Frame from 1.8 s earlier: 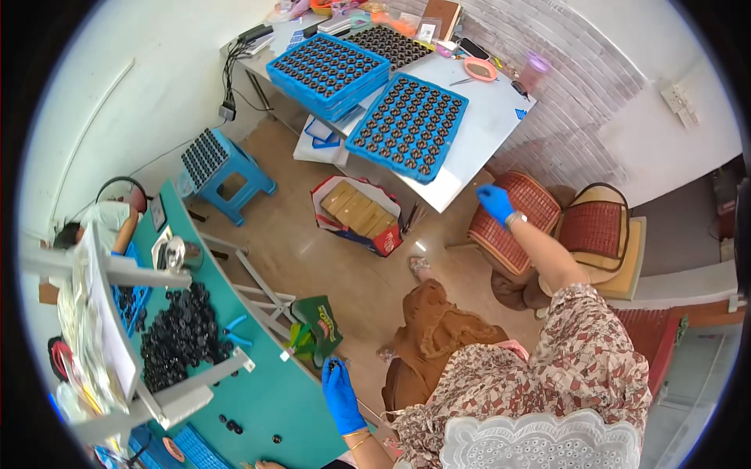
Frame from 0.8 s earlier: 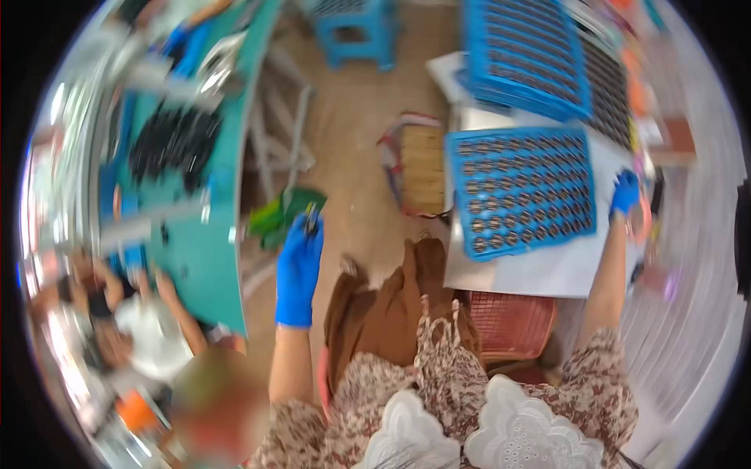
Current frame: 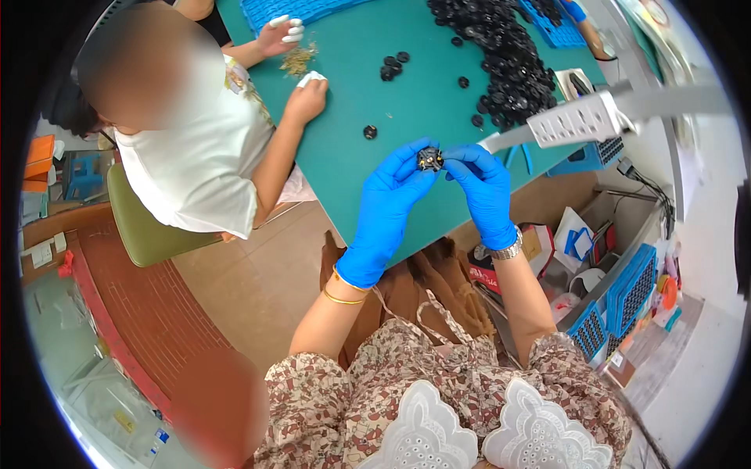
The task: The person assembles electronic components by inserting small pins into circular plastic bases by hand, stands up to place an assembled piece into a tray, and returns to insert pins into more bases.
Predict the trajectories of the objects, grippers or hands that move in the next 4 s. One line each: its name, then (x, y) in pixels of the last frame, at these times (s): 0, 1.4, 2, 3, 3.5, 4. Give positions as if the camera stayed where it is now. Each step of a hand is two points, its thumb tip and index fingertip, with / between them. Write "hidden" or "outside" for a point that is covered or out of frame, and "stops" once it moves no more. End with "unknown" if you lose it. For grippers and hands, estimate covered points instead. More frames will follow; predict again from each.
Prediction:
black round plastic base with brass contacts: (429, 159) (376, 84) (364, 79) (365, 96) (356, 113) (357, 115)
left hand: (435, 176)/(430, 144) (380, 94)/(373, 73) (366, 88)/(361, 70) (361, 102)/(364, 90) (350, 119)/(351, 107) (352, 121)/(353, 109)
right hand: (449, 167)/(448, 156) (389, 87)/(391, 77) (390, 81)/(388, 72) (405, 115)/(403, 115) (421, 136)/(420, 134) (424, 140)/(424, 135)

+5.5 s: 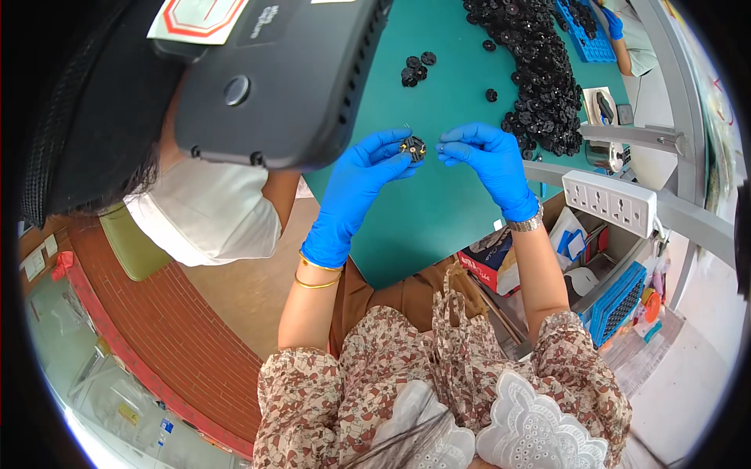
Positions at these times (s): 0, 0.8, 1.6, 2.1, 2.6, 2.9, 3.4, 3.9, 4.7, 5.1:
black round plastic base with brass contacts: (412, 149) (411, 138) (414, 142) (421, 147) (407, 132) (412, 136) (420, 142) (428, 148) (393, 141) (400, 142)
small metal pin: (437, 150) (434, 136) (423, 141) (421, 141) (419, 141) hidden hidden hidden hidden hidden
left hand: (410, 157)/(410, 136) (403, 146)/(405, 124) (409, 149)/(409, 126) (416, 157)/(421, 136) (404, 150)/(401, 122) (402, 151)/(398, 124) (394, 155)/(391, 133) (419, 164)/(412, 133) (392, 157)/(382, 126) (404, 159)/(395, 125)
right hand: (450, 145)/(444, 136) (445, 138)/(438, 132) (433, 149)/(431, 140) (437, 145)/(432, 133) (438, 155)/(430, 140) (436, 155)/(427, 137) (435, 155)/(431, 134) (439, 153)/(430, 138) (429, 150)/(421, 139) (436, 137)/(423, 128)

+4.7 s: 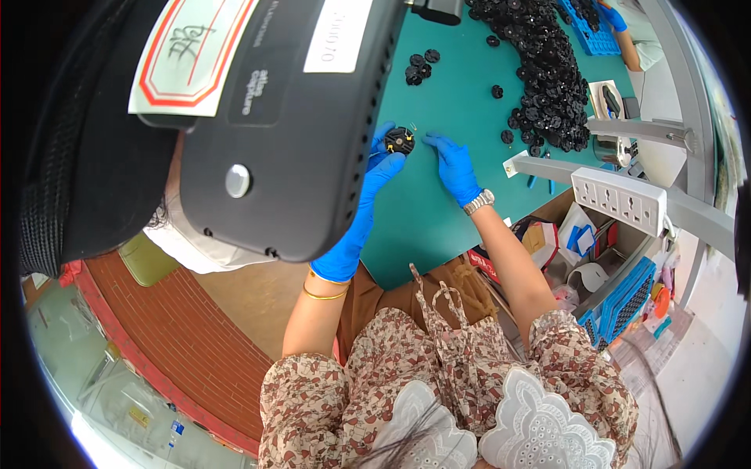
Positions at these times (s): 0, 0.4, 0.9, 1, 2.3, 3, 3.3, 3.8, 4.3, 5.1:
black round plastic base with brass contacts: (399, 142) (405, 143) (408, 155) (406, 160) (417, 207) (417, 189) (418, 188) (420, 192) (423, 184) (429, 182)
left hand: (398, 159)/(387, 127) (410, 161)/(400, 125) (414, 174)/(406, 137) (414, 177)/(409, 143) (416, 224)/(415, 194) (421, 201)/(415, 175) (423, 200)/(419, 173) (425, 203)/(419, 183) (430, 196)/(426, 174) (437, 196)/(434, 170)
right hand: (435, 149)/(427, 138) (443, 136)/(429, 127) (432, 155)/(421, 144) (431, 164)/(422, 149) (438, 222)/(432, 183) (441, 183)/(429, 171) (438, 183)/(431, 176) (438, 186)/(433, 183) (441, 172)/(441, 158) (445, 174)/(458, 160)

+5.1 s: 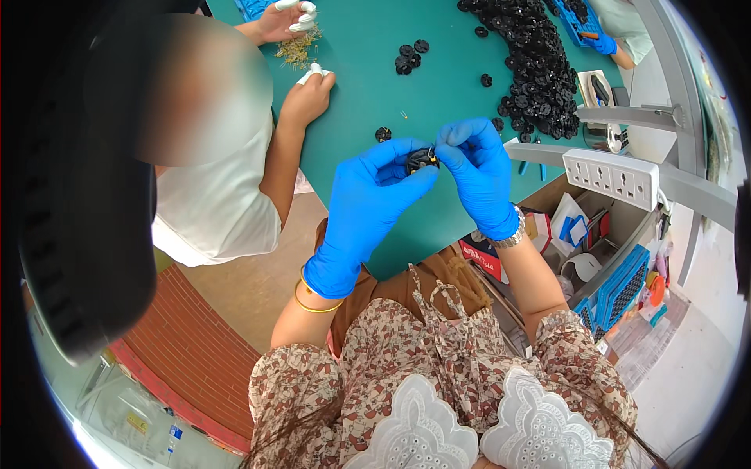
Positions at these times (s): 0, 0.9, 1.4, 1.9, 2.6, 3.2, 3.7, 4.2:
black round plastic base with brass contacts: (421, 161) (410, 150) (405, 124) (402, 130) (410, 134) (403, 145) (404, 136) (402, 149)
left hand: (430, 174)/(426, 149) (411, 150)/(415, 140) (404, 127)/(407, 115) (397, 132)/(403, 119) (399, 135)/(401, 121) (406, 146)/(410, 132) (408, 140)/(407, 119) (403, 156)/(404, 128)
right hand: (438, 153)/(450, 139) (422, 135)/(424, 123) (415, 141)/(411, 129) (413, 144)/(410, 134) (424, 124)/(417, 125) (415, 127)/(421, 123) (421, 119)/(426, 115) (417, 125)/(415, 137)

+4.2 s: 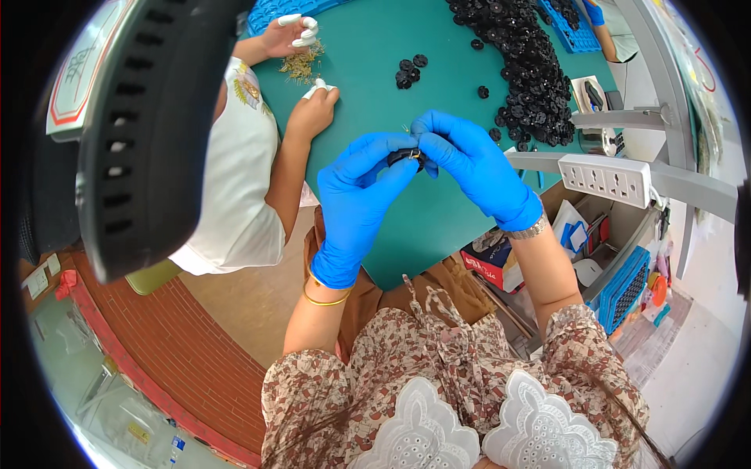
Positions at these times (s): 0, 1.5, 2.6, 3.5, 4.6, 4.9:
black round plastic base with brass contacts: (406, 159) (425, 225) (412, 212) (421, 228) (431, 176) (424, 174)
left hand: (407, 166)/(408, 140) (409, 238)/(411, 229) (416, 219)/(411, 200) (422, 232)/(420, 212) (425, 205)/(418, 157) (418, 200)/(409, 154)
right hand: (420, 137)/(418, 148) (449, 238)/(449, 228) (441, 218)/(441, 203) (433, 214)/(428, 221) (454, 184)/(439, 180) (450, 179)/(436, 179)

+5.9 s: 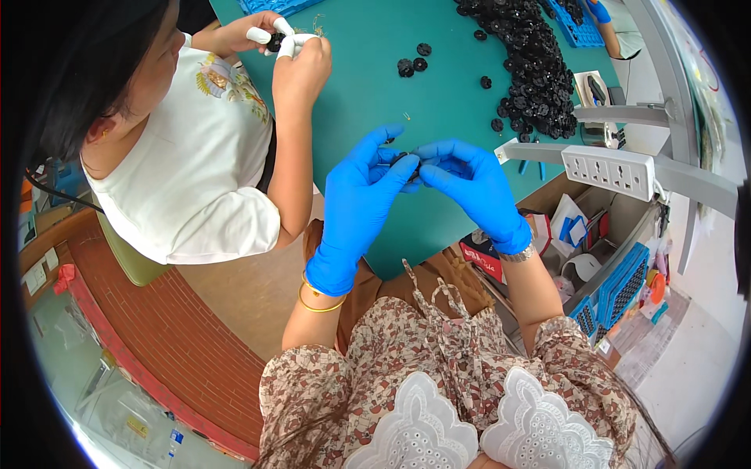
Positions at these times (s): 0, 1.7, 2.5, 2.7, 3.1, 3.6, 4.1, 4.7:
black round plastic base with brass contacts: (407, 166) (371, 127) (379, 112) (378, 113) (377, 112) (386, 111) (391, 112) (394, 115)
left hand: (405, 161)/(404, 135) (360, 129)/(369, 118) (374, 119)/(373, 101) (375, 118)/(374, 101) (375, 120)/(373, 101) (384, 121)/(383, 101) stops
right hand: (431, 167)/(423, 153) (438, 145)/(438, 138) (406, 113)/(406, 106) (399, 116)/(397, 106) (397, 112)/(393, 104) (402, 111)/(401, 106) (411, 111)/(408, 103) (412, 116)/(409, 108)

